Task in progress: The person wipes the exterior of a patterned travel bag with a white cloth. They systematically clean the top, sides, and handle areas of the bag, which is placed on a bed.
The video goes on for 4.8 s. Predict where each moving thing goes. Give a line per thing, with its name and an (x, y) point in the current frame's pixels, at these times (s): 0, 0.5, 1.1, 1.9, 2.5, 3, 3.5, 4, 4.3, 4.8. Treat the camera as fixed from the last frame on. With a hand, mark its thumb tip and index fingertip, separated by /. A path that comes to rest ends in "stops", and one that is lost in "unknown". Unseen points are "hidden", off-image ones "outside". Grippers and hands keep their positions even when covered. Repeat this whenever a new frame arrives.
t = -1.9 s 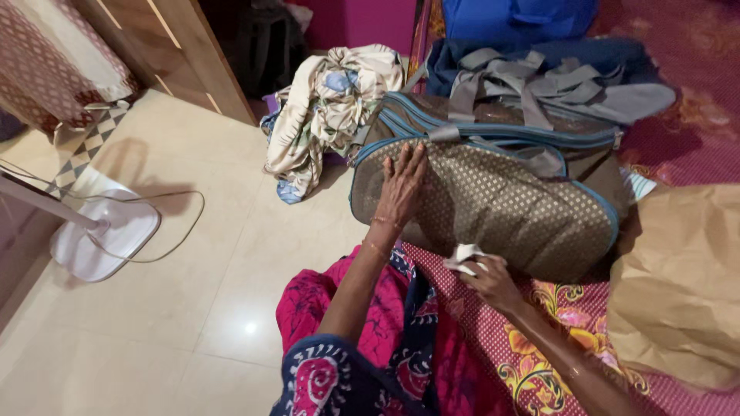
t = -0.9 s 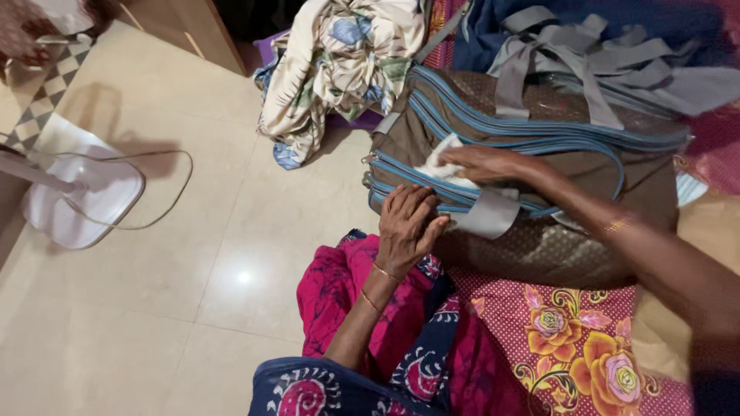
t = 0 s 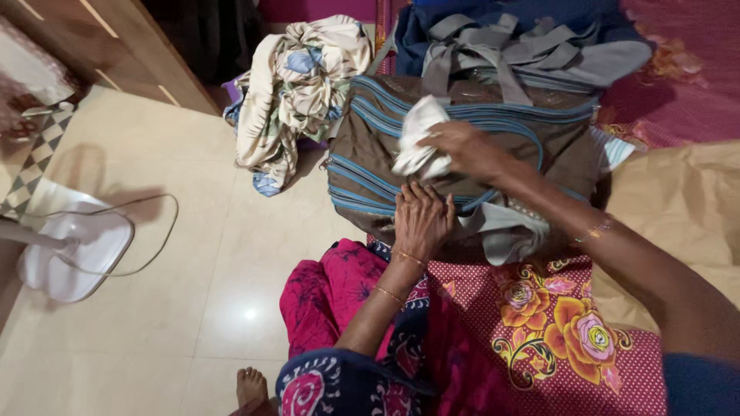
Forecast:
white wiping cloth: (421, 139) (445, 152) (511, 116) (582, 65) (412, 100) (417, 98) (528, 109) (383, 100) (358, 105) (346, 119)
brown patterned travel bag with blue zippers: (465, 168) (453, 162) (461, 172) (468, 171) (458, 181) (450, 180) (451, 182) (467, 187) (469, 183) (457, 174)
left hand: (450, 195)/(424, 188) (440, 201)/(415, 190) (444, 138)/(430, 110) (474, 186)/(464, 159) (429, 162)/(404, 139) (429, 178)/(402, 146) (436, 172)/(408, 144) (422, 163)/(414, 147) (423, 164)/(419, 152) (395, 184)/(373, 169)
right hand: (445, 157)/(419, 144) (473, 166)/(448, 163) (535, 135)/(515, 118) (595, 76)/(583, 56) (420, 108)/(407, 96) (432, 115)/(412, 95) (525, 127)/(529, 115) (389, 111)/(377, 97) (368, 110)/(360, 108) (356, 133)/(342, 129)

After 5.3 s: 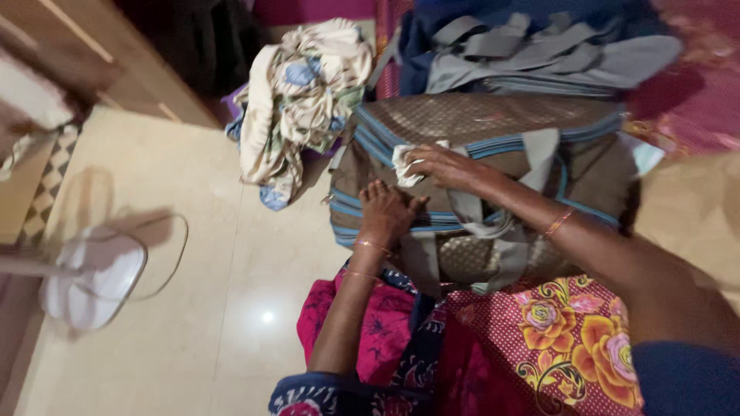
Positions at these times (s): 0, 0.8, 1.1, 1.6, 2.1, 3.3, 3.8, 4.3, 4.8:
white wiping cloth: (406, 165) (551, 116) (555, 118) (547, 120) (572, 163) (556, 154) (558, 198) (591, 220) (532, 214)
brown patterned travel bag with blue zippers: (483, 191) (455, 192) (453, 186) (453, 194) (453, 188) (479, 177) (466, 175) (483, 170) (487, 178)
left hand: (425, 197)/(385, 183) (495, 152)/(492, 132) (491, 146)/(484, 143) (508, 159)/(488, 152) (590, 218)/(585, 172) (581, 212)/(573, 199) (582, 213)/(573, 195) (451, 257)/(485, 235) (529, 84)/(537, 73)
right hand: (435, 185)/(409, 174) (566, 124)/(557, 107) (558, 131)/(554, 118) (550, 132)/(540, 116) (568, 202)/(568, 176) (565, 162)/(569, 151) (568, 214)/(569, 200) (565, 223)/(595, 214) (507, 236)/(513, 218)

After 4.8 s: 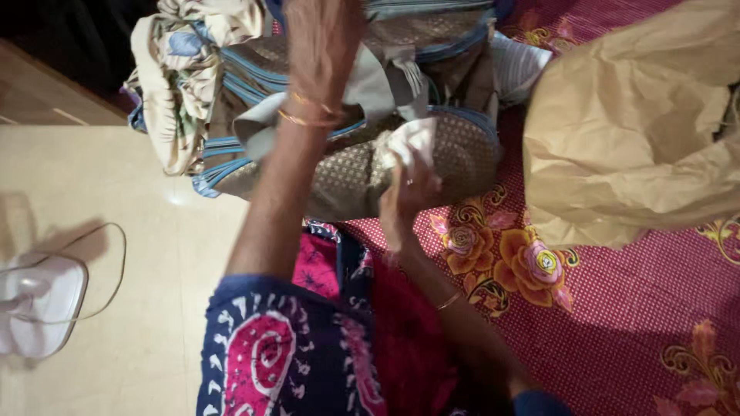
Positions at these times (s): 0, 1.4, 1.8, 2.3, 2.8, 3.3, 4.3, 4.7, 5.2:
white wiping cloth: (410, 143) (248, 163) (293, 198) (400, 132) (485, 126) (393, 181) (434, 116) (285, 112) (260, 183)
brown patterned travel bag with blue zippers: (353, 116) (346, 121) (351, 118) (341, 121) (329, 110) (328, 125) (331, 125) (320, 119) (344, 117)
left hand: (350, 2)/outside (324, 113)/(291, 83) (343, 128)/(301, 87) (341, 138)/(307, 105) (380, 174)/(335, 123) (359, 155)/(336, 117) (352, 170)/(335, 119) (262, 142)/(248, 109) (288, 122)/(298, 102)
right hand: (394, 171)/(393, 151) (261, 186)/(246, 174) (307, 220)/(295, 205) (392, 165)/(379, 141) (476, 146)/(485, 117) (388, 208)/(373, 185) (432, 142)/(425, 114) (265, 160)/(260, 130) (282, 209)/(268, 195)

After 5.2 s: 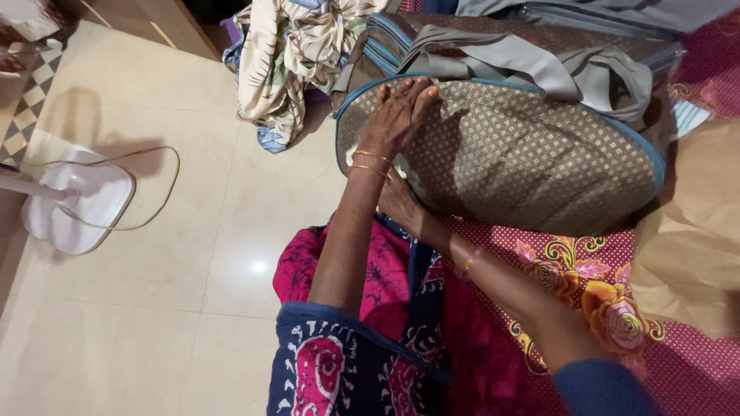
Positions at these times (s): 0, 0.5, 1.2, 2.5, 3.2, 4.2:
white wiping cloth: (354, 156) (500, 150) (573, 164) (543, 212) (478, 137) (430, 105)
brown patterned travel bag with blue zippers: (503, 122) (508, 141) (521, 133) (521, 133) (510, 142) (503, 118)
left hand: (419, 107)/(435, 89) (418, 128)/(420, 89) (541, 201)/(568, 168) (526, 233)/(557, 220) (448, 178)/(462, 144) (410, 105)/(409, 81)
right hand: (366, 189)/(357, 170) (498, 176)/(479, 158) (552, 200)/(561, 183) (497, 237)/(524, 229) (461, 180)/(460, 159) (393, 149)/(403, 120)

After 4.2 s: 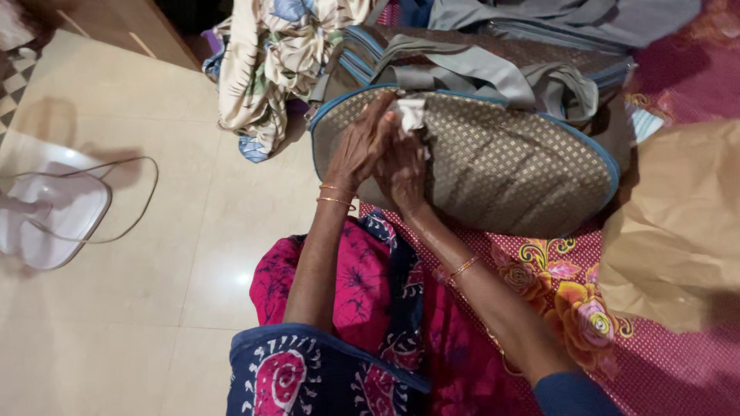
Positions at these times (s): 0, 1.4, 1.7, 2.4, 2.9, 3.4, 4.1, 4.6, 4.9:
white wiping cloth: (409, 116) (575, 189) (556, 140) (620, 104) (427, 131) (523, 120) (395, 96) (357, 124) (416, 150)
brown patterned travel bag with blue zippers: (472, 129) (492, 157) (487, 163) (490, 154) (479, 135) (471, 140) (462, 129) (461, 118) (467, 120)
left hand: (389, 115)/(388, 92) (477, 175)/(472, 131) (476, 176)/(470, 132) (476, 202)/(477, 186) (511, 202)/(478, 187) (476, 174)/(469, 171) (454, 154)/(431, 167) (451, 163)/(427, 169) (441, 172)/(431, 177)
right hand: (374, 158)/(383, 129) (549, 214)/(566, 182) (542, 161)/(552, 129) (638, 114)/(639, 95) (448, 138)/(420, 126) (546, 107)/(535, 94) (414, 101)/(388, 90) (367, 126)/(348, 124) (442, 157)/(421, 158)

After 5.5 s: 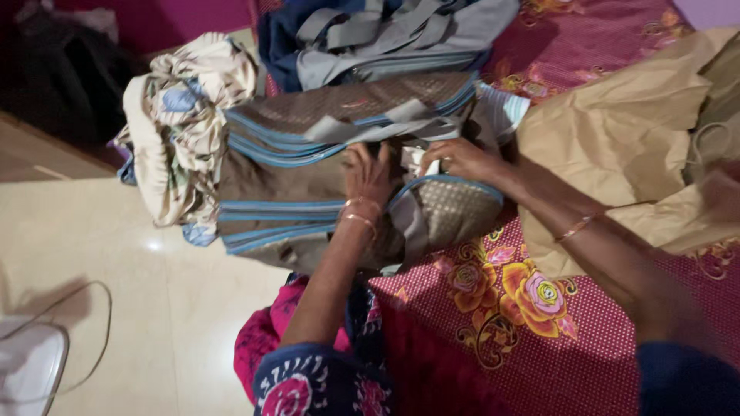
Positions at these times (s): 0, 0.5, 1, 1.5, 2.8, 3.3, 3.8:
white wiping cloth: (420, 161) (474, 157) (413, 78) (278, 118) (444, 83) (339, 97) (303, 100)
brown patterned travel bag with blue zippers: (358, 171) (366, 171) (361, 182) (379, 178) (363, 183) (381, 182) (389, 175)
left hand: (401, 180)/(381, 142) (400, 185)/(381, 152) (355, 138)/(357, 128) (384, 173)/(377, 170) (350, 147)/(332, 127) (360, 148)/(312, 133) (360, 146)/(309, 138)
right hand: (449, 168)/(425, 171) (495, 162)/(480, 158) (426, 73)/(417, 58) (306, 124)/(281, 120) (455, 86)/(449, 68) (338, 116)/(322, 101) (300, 88)/(292, 81)

